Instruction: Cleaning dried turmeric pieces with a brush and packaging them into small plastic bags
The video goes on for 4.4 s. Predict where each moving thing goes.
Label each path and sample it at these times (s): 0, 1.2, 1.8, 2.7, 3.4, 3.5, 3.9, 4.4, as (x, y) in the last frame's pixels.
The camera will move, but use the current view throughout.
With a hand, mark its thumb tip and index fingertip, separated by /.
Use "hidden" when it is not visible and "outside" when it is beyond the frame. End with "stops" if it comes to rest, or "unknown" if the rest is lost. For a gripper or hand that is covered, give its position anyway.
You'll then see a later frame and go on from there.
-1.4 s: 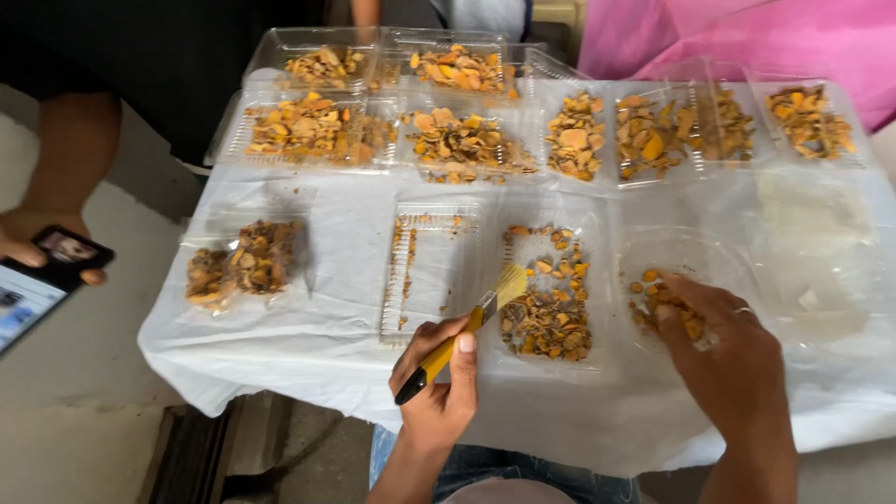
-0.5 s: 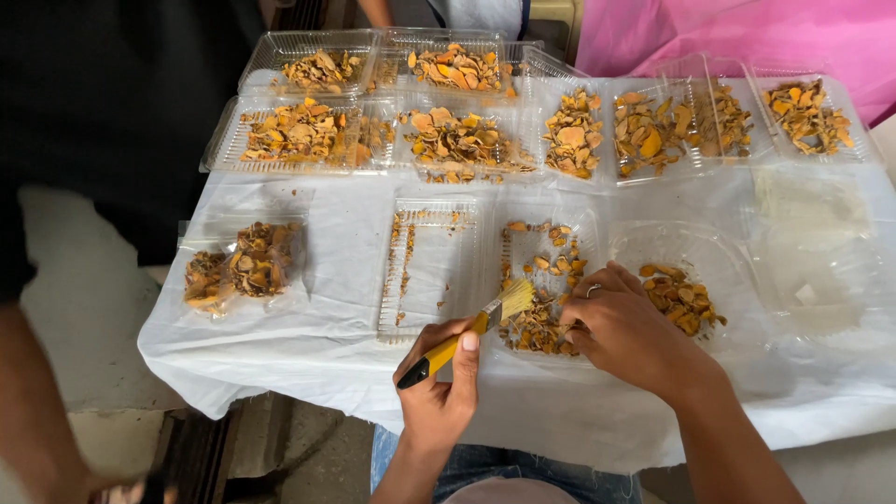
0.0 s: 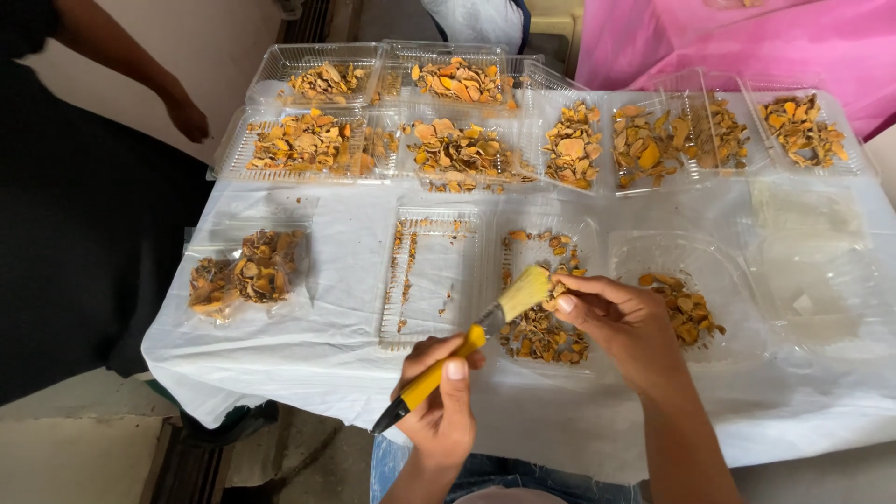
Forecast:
yellow-handled paintbrush: (466, 346) (502, 356) (504, 345) (456, 326) (454, 322) (455, 321) (454, 325) (451, 333)
left hand: (458, 366)/(458, 340) (503, 374)/(502, 357) (505, 358)/(500, 343) (462, 336)/(455, 313) (457, 332)/(453, 311) (459, 332)/(455, 311) (457, 336)/(453, 315) (455, 344)/(451, 321)
right hand: (565, 307)/(559, 277) (572, 296)/(572, 273) (583, 297)/(585, 276) (566, 271)/(536, 231) (524, 321)/(525, 281) (514, 359)/(517, 290) (529, 352)/(530, 310) (536, 331)/(544, 337)

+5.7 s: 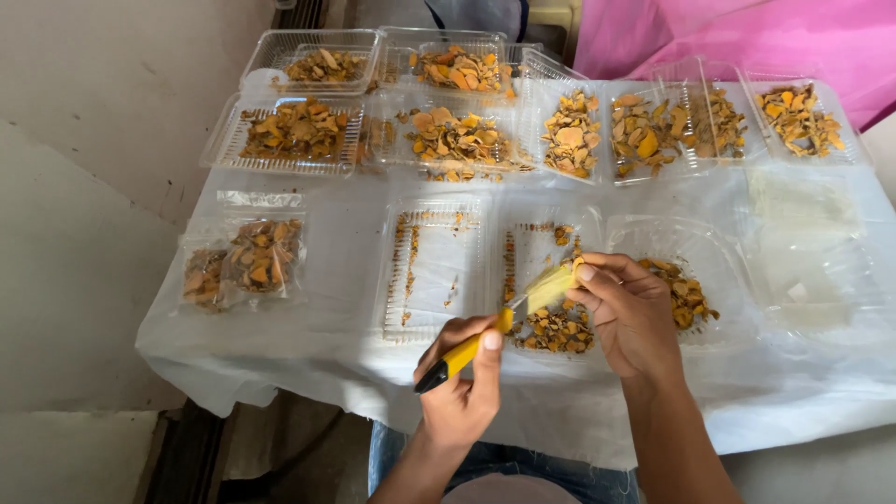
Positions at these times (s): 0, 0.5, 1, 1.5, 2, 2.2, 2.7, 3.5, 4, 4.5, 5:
yellow-handled paintbrush: (497, 325) (462, 316) (459, 314) (461, 315) (475, 323) (472, 325) (498, 314) (467, 319) (457, 310) (469, 317) (463, 311)
pinch of dried turmeric pieces: (575, 269) (679, 266) hidden hidden hidden hidden hidden hidden hidden hidden hidden
pinch of dried turmeric pieces: hidden hidden hidden hidden (560, 280) (567, 272) (576, 267) (642, 271) hidden hidden hidden
left hand: (491, 339)/(492, 320) (465, 326)/(463, 305) (461, 322)/(459, 304) (463, 324)/(463, 306) (471, 338)/(470, 316) (469, 336)/(471, 316) (495, 327)/(496, 308) (465, 328)/(465, 307) (458, 323)/(456, 300) (473, 327)/(468, 306) (464, 322)/(462, 302)
right hand: (585, 271)/(584, 260) (696, 270)/(701, 255) (566, 321)/(552, 294) (548, 331)/(552, 338) (565, 290)/(561, 271) (574, 286)/(573, 265) (574, 280)/(574, 260) (647, 278)/(650, 259) (592, 258)/(571, 238) (543, 295)/(519, 280) (535, 324)/(519, 280)

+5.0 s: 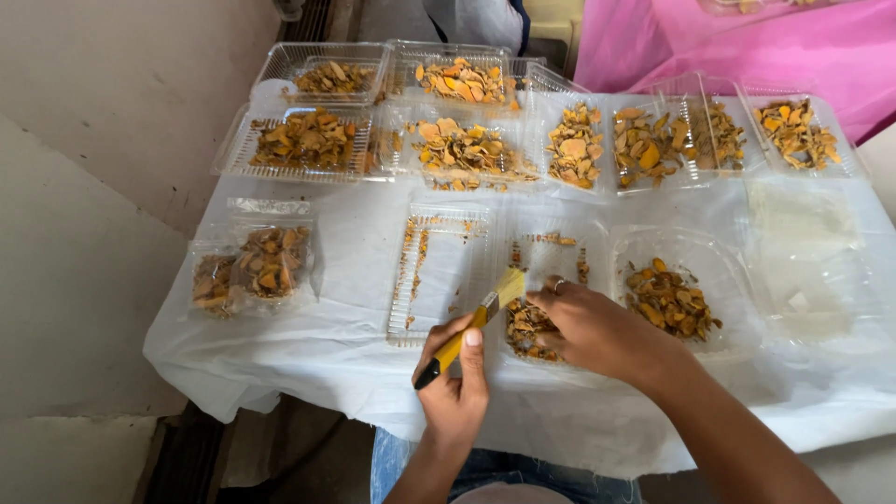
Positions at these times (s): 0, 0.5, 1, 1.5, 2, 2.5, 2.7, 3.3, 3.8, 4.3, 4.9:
yellow-handled paintbrush: (472, 326) (459, 326) (483, 338) (510, 333) (514, 337) (505, 334) (498, 339) (474, 332) (463, 332) (459, 337) (503, 332)
pinch of dried turmeric pieces: hidden hidden hidden hidden hidden hidden hidden hidden hidden (551, 304) (574, 286)
left hand: (473, 337)/(471, 318) (455, 339)/(455, 318) (480, 351)/(482, 330) (511, 345)/(508, 324) (516, 351)/(513, 332) (505, 348)/(503, 329) (500, 352)/(496, 330) (475, 341)/(475, 324) (465, 341)/(463, 323) (456, 350)/(459, 329) (499, 345)/(502, 329)
right hand: (541, 340)/(525, 296) (526, 321)/(522, 317) (584, 287)/(578, 267) (588, 280)/(586, 261) (574, 281)/(574, 261) (566, 291)/(568, 272) (567, 295)/(562, 277) (667, 315)/(674, 302) (539, 351)/(544, 323) (557, 320)/(549, 293) (574, 301)/(573, 274)

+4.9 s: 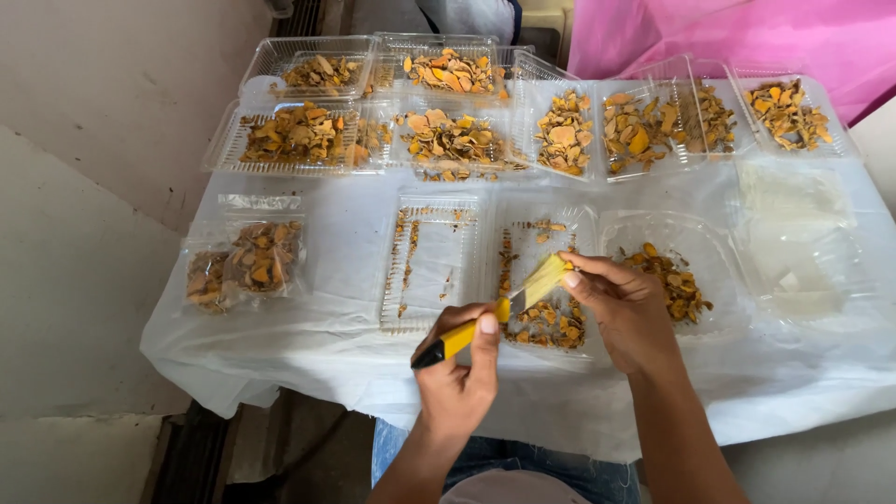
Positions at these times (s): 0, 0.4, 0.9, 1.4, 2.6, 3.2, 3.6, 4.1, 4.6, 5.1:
yellow-handled paintbrush: (494, 312) (477, 318) (495, 324) (455, 313) (462, 304) (439, 301) (438, 303) (442, 305) (439, 307) (440, 313)
pinch of dried turmeric pieces: (566, 267) (566, 264) (572, 263) (654, 263) hidden hidden hidden hidden hidden hidden
left hand: (490, 324)/(493, 309) (476, 326)/(478, 312) (492, 334)/(495, 319) (454, 321)/(455, 305) (460, 314)/(464, 298) (431, 315)/(436, 296) (429, 316)/(434, 297) (434, 317)/(442, 302) (431, 319)/(437, 303) (433, 326)/(439, 308)
right hand: (566, 281)/(565, 255) (573, 279)/(570, 253) (587, 280)/(589, 261) (661, 270)/(663, 249) (547, 289)/(553, 297) (544, 290)/(516, 279) (518, 318)/(518, 306) (538, 325)/(519, 303) (541, 321)/(551, 325) (535, 301)/(534, 301)

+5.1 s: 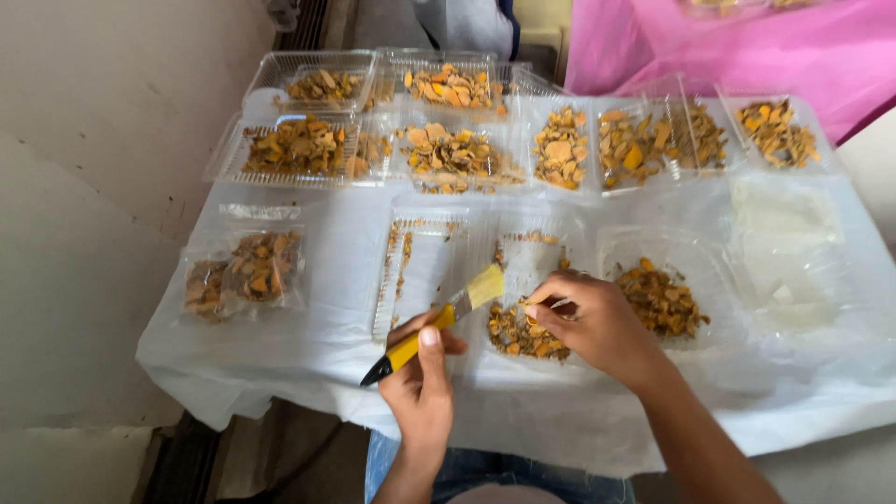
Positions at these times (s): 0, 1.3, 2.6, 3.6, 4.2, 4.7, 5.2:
yellow-handled paintbrush: (435, 323) (462, 331) (443, 318) (445, 319) (478, 344) (455, 339) (458, 322)
pinch of dried turmeric pieces: (528, 304) (613, 261) hidden hidden hidden hidden hidden
pinch of dried turmeric pieces: hidden hidden (509, 318) (533, 332) (560, 280) (557, 281) (555, 300)
left hand: (429, 336)/(435, 318) (463, 344)/(461, 322) (443, 332)/(439, 308) (446, 329)/(444, 310) (473, 363)/(474, 341) (450, 354)/(452, 329) (454, 330)/(463, 317)
right hand: (530, 311)/(529, 312) (619, 269)/(630, 260) (512, 326)/(520, 323) (537, 348)/(532, 341) (561, 293)/(563, 270) (574, 294)/(576, 271) (568, 309)/(572, 287)

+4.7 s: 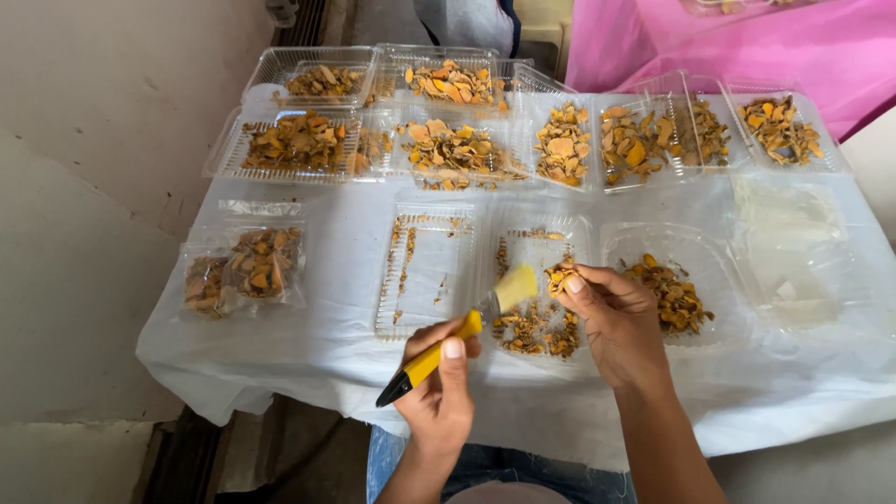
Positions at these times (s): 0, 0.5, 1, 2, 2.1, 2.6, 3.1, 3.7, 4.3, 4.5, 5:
yellow-handled paintbrush: (461, 333) (464, 316) (509, 347) (458, 333) (456, 331) (468, 320) (478, 318) (482, 317) (481, 316) (482, 314) (491, 312)
pinch of dried turmeric pieces: (561, 277) (559, 297) (563, 273) hidden hidden hidden hidden hidden hidden hidden hidden
left hand: (456, 348)/(458, 323) (460, 324)/(469, 312) (510, 367)/(507, 345) (461, 343)/(455, 326) (459, 342)/(455, 323) (477, 335)/(468, 314) (490, 331)/(481, 309) (496, 329)/(486, 306) (496, 328)/(486, 307) (499, 327)/(485, 304) (508, 324)/(495, 299)
right hand: (578, 291)/(581, 268) (572, 305)/(577, 283) (576, 285)/(579, 271) (682, 302)/(681, 295) (685, 299)/(677, 275) (566, 258)/(522, 224) (562, 244)/(544, 236) (571, 257)/(551, 245) (552, 253)/(527, 245) (580, 246)/(559, 242) (573, 316)/(549, 286)

